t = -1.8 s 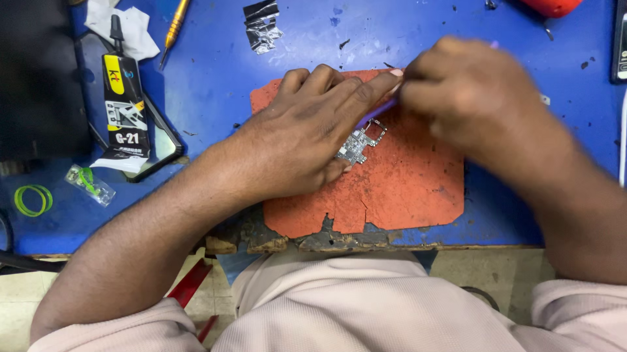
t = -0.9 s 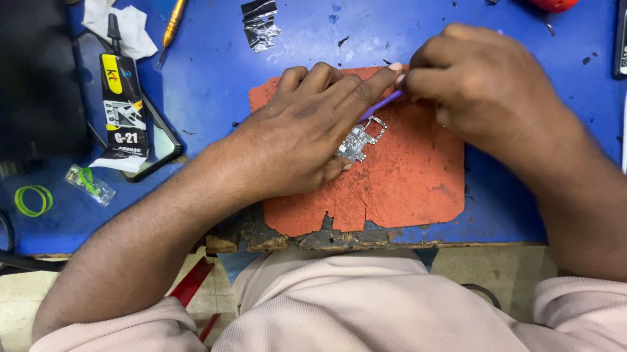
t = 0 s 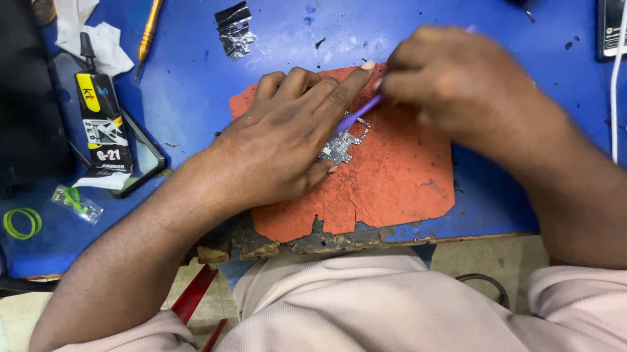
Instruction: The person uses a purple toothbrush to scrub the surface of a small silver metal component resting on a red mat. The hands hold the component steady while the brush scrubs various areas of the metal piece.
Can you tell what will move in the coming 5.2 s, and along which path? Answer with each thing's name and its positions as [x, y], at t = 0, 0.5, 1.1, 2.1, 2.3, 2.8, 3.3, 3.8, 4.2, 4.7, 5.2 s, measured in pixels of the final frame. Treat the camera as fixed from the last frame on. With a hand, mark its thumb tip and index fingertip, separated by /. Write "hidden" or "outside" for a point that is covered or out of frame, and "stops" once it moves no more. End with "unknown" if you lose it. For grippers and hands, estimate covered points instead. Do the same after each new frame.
purple toothbrush: [369, 107] [355, 125] [364, 108] [356, 135] [378, 108] [361, 136] [372, 117] [375, 118] [382, 108] [354, 134] [376, 97]
left hand: [319, 171]/[366, 60] [326, 171]/[365, 58] [323, 170]/[366, 60] [328, 181]/[366, 68] [325, 176]/[369, 73] [302, 150]/[363, 79] [302, 143]/[369, 77] [299, 144]/[367, 79] [305, 141]/[370, 78] [313, 133]/[370, 61] [312, 128]/[372, 65]
right hand: [417, 108]/[392, 92] [401, 121]/[382, 115] [415, 106]/[385, 94] [400, 132]/[383, 124] [414, 97]/[395, 89] [410, 125]/[381, 118] [420, 111]/[391, 101] [423, 116]/[397, 101] [418, 100]/[400, 90] [399, 125]/[380, 121] [411, 97]/[401, 83]

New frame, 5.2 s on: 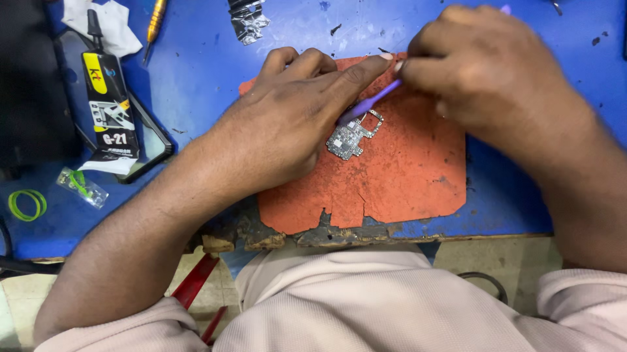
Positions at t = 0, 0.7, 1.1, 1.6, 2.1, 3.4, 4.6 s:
purple toothbrush: [387, 91] [381, 97] [361, 122] [389, 89] [363, 118] [364, 121] [373, 125]
right hand: [423, 92]/[413, 77] [428, 92]/[406, 82] [406, 116]/[386, 112] [422, 83]/[413, 75] [408, 110]/[390, 108] [406, 117]/[392, 114] [421, 114]/[393, 108]

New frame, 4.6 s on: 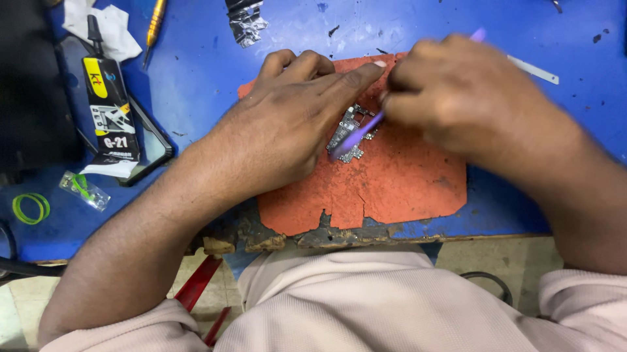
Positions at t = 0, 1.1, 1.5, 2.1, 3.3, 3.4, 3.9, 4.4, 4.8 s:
purple toothbrush: [372, 123] [377, 118] [378, 102] [379, 98] [373, 106] [388, 86] [370, 110] [385, 90] [369, 119]
right hand: [421, 111]/[393, 106] [427, 111]/[395, 100] [417, 93]/[404, 86] [417, 92]/[396, 81] [420, 104]/[395, 91] [430, 84]/[410, 67] [418, 97]/[394, 97] [429, 86]/[411, 74] [420, 114]/[393, 106]

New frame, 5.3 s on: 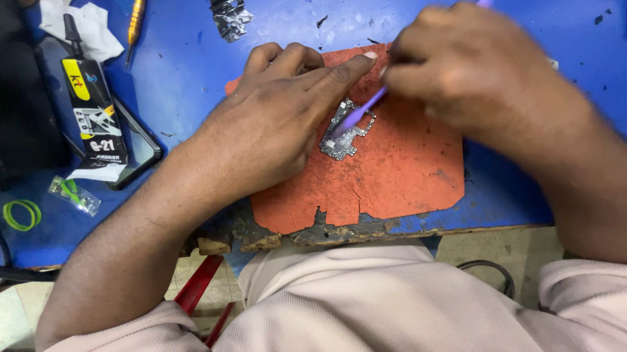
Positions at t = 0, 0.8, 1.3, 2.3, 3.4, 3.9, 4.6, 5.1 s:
purple toothbrush: [372, 102] [361, 113] [369, 100] [371, 101] [376, 100] [369, 119] [377, 110] [379, 105]
right hand: [420, 90]/[399, 80] [404, 107]/[385, 102] [419, 91]/[393, 80] [423, 97]/[397, 83] [428, 91]/[407, 85] [419, 107]/[394, 104] [430, 97]/[400, 90] [431, 96]/[403, 89]

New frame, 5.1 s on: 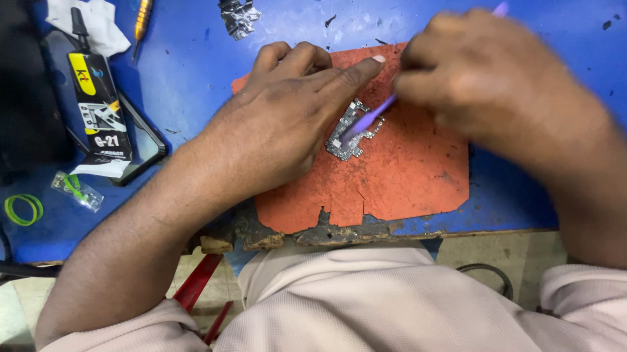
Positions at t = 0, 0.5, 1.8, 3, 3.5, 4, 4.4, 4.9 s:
purple toothbrush: [384, 106] [377, 114] [379, 106] [376, 98] [363, 115] [385, 88] [376, 96] [375, 100]
right hand: [436, 98]/[408, 90] [429, 106]/[399, 98] [430, 97]/[406, 89] [426, 91]/[406, 82] [413, 116]/[392, 104] [427, 85]/[409, 69] [428, 89]/[400, 79] [429, 94]/[401, 82]

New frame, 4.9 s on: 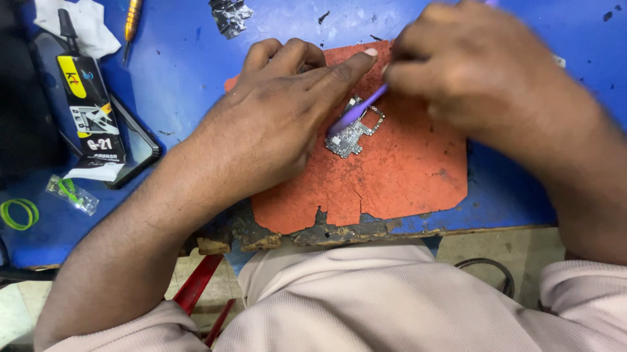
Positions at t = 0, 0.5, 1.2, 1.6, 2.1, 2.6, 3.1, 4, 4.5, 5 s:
purple toothbrush: [373, 98] [399, 82] [370, 110] [383, 83] [356, 120] [378, 89] [348, 124] [364, 95] [366, 103] [359, 108]
left hand: [320, 116]/[367, 50] [331, 124]/[367, 61] [306, 93]/[350, 44] [306, 97]/[346, 49] [298, 107]/[342, 56] [303, 108]/[342, 66] [308, 106]/[337, 74] [312, 117]/[327, 101] [306, 117]/[329, 98] [310, 125]/[329, 104]
right hand: [428, 91]/[400, 79] [442, 63]/[427, 59] [412, 81]/[393, 84] [410, 59]/[412, 62] [388, 100]/[387, 102] [403, 71]/[414, 64] [384, 103]/[383, 107] [394, 80]/[399, 79] [398, 88]/[398, 85] [385, 90]/[391, 94]

